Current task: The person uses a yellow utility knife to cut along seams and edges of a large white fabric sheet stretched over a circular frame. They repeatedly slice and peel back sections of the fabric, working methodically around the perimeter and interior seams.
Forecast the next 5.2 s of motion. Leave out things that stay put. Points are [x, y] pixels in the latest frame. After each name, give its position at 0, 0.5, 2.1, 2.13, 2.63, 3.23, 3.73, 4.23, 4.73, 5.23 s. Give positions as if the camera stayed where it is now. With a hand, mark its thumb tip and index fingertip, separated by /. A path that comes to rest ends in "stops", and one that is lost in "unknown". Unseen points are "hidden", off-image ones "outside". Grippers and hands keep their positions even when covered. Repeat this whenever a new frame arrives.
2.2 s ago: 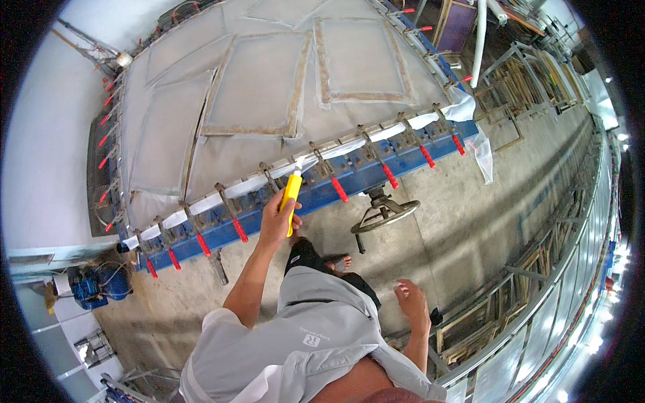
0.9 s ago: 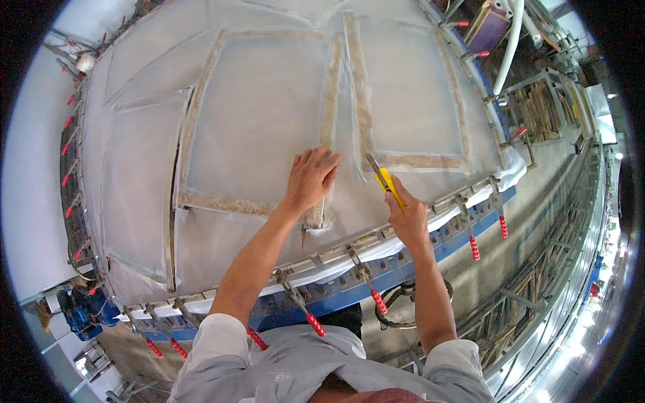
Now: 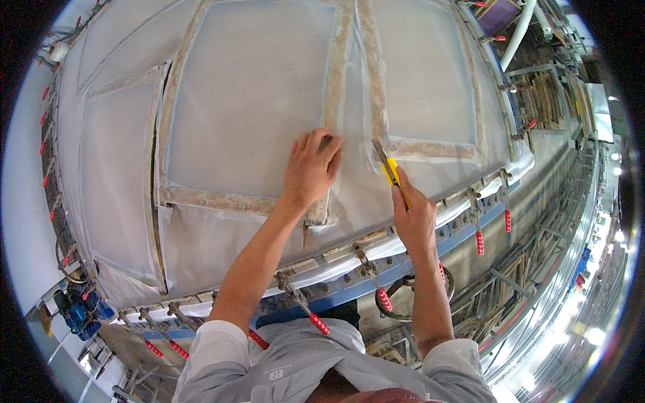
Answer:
yellow utility knife: [393, 172] [382, 149] [356, 168] [357, 167] [335, 163] [374, 205] [406, 190] [399, 185] [398, 187] [417, 149]
left hand: [337, 154]/[340, 139] [336, 150]/[337, 136] [340, 176]/[356, 159] [340, 175]/[356, 158] [321, 172]/[338, 155] [348, 230]/[374, 190] [370, 267]/[381, 256] [365, 266]/[377, 255] [387, 205]/[390, 198] [408, 154]/[416, 138]
right hand: [396, 190]/[401, 169] [388, 158]/[388, 146] [354, 240]/[356, 222] [355, 239]/[356, 222] [357, 240]/[359, 224] [366, 239]/[366, 221] [407, 209]/[415, 186] [399, 206]/[408, 184] [390, 228]/[412, 195] [362, 232]/[366, 222]

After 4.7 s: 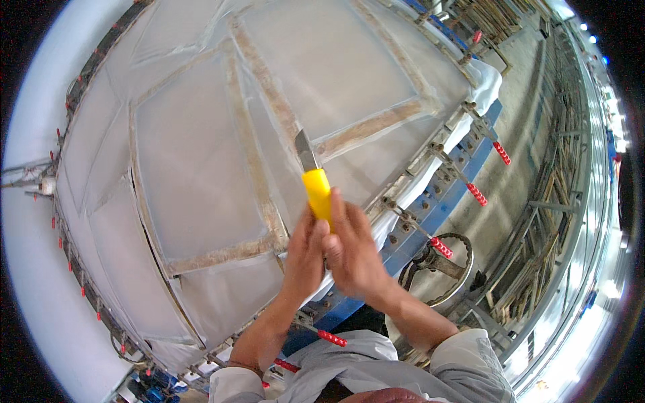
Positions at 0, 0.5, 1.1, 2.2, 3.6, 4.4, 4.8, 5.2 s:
yellow utility knife: [319, 191] [339, 139] [352, 137] [247, 178] [322, 118] [254, 31] [252, 25] [256, 28]
left hand: [317, 213]/[325, 203] [330, 150]/[334, 129] [341, 146]/[345, 130] [249, 195]/[246, 171] [279, 211]/[280, 204] [196, 155]/[190, 143] [269, 136]/[260, 135] [268, 133]/[255, 134]
right hand: [320, 236]/[334, 193] [332, 240]/[332, 229] [332, 242]/[331, 232] [335, 180]/[334, 163] [331, 129]/[330, 113] [257, 34]/[259, 25] [253, 27]/[254, 23] [257, 29]/[257, 24]

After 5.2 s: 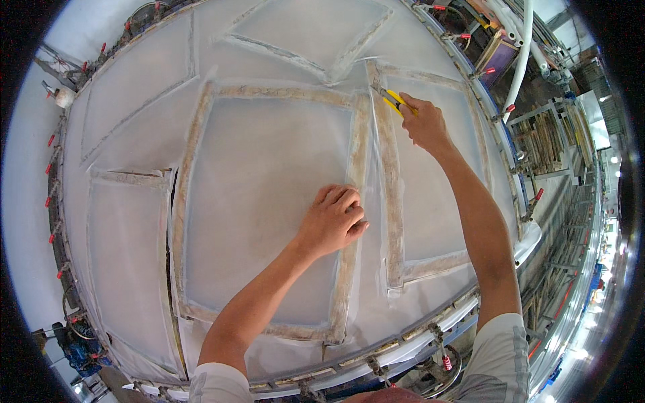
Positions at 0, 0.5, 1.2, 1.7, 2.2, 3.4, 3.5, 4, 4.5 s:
yellow utility knife: [397, 102] [415, 214] [402, 204] [395, 210] [445, 295] [402, 142] [399, 146] [402, 131] [401, 113]
left hand: [365, 226]/[353, 221] [352, 288]/[352, 280] [351, 301]/[354, 296] [350, 295]/[352, 289] [364, 268]/[359, 248] [365, 203]/[358, 198] [363, 183]/[355, 177] [365, 152]/[357, 157] [361, 142]/[354, 140]
right hand: [401, 106]/[398, 96] [425, 225]/[422, 205] [410, 222]/[410, 203] [403, 214]/[405, 214] [453, 305]/[452, 280] [417, 153]/[405, 143] [415, 158]/[403, 148] [422, 145]/[405, 132] [413, 120]/[403, 113]

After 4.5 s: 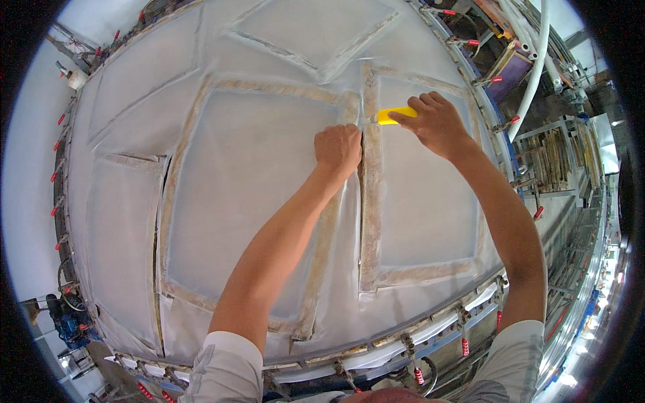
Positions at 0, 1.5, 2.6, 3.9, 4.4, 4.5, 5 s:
yellow utility knife: [394, 116] [395, 94] [382, 95] [381, 142] [297, 194] [291, 201] [320, 163]
left hand: [353, 143]/[347, 140] [360, 133]/[353, 134] [354, 144]/[343, 150] [355, 141]/[348, 146] [301, 196]/[314, 202] [295, 212]/[298, 217] [320, 175]/[318, 162]
right hand: [407, 124]/[397, 116] [400, 84]/[398, 81] [389, 106]/[392, 108] [390, 144]/[388, 142] [362, 201]/[351, 196] [380, 163]/[378, 163] [358, 129]/[364, 133]

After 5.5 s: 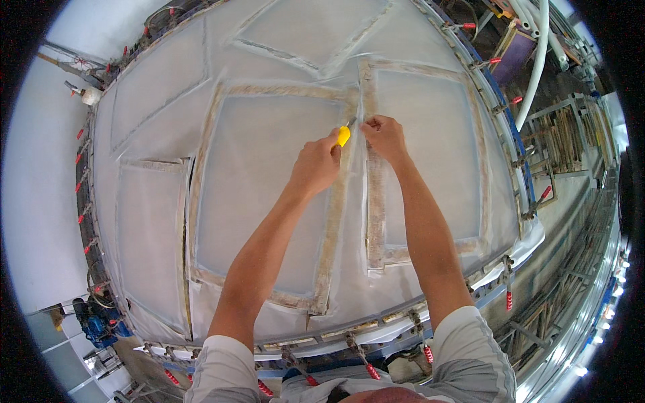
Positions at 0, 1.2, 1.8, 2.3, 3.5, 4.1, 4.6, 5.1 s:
yellow utility knife: [343, 137] [339, 191] [305, 311] [326, 146] [337, 114] [340, 101] [351, 108] [352, 103]
left hand: [338, 148]/[338, 131] [329, 203]/[329, 199] [303, 320]/[303, 302] [312, 163]/[325, 146] [325, 132]/[336, 114] [334, 120]/[339, 101] [350, 127]/[347, 107] [347, 126]/[345, 105]
right hand: [360, 125]/[365, 129] [356, 187]/[361, 190] [362, 173]/[361, 178] [365, 120]/[369, 126] [366, 124]/[368, 129] [367, 123]/[369, 126] [360, 81]/[365, 91] [353, 83]/[372, 87]

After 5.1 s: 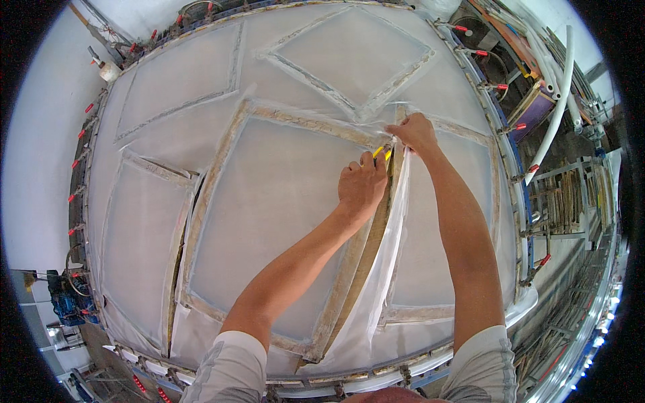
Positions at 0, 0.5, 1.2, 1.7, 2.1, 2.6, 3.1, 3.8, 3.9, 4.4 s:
yellow utility knife: [382, 153] [383, 152] [384, 149] [368, 145] [366, 141] [338, 135] [369, 150] [373, 147] [374, 147] [368, 143]
left hand: [372, 176]/[375, 153] [374, 177]/[374, 158] [381, 171]/[377, 157] [367, 165]/[363, 148] [361, 162]/[359, 153] [328, 144]/[334, 129] [357, 166]/[366, 149] [360, 166]/[368, 147] [360, 166]/[367, 148] [358, 159]/[362, 146]

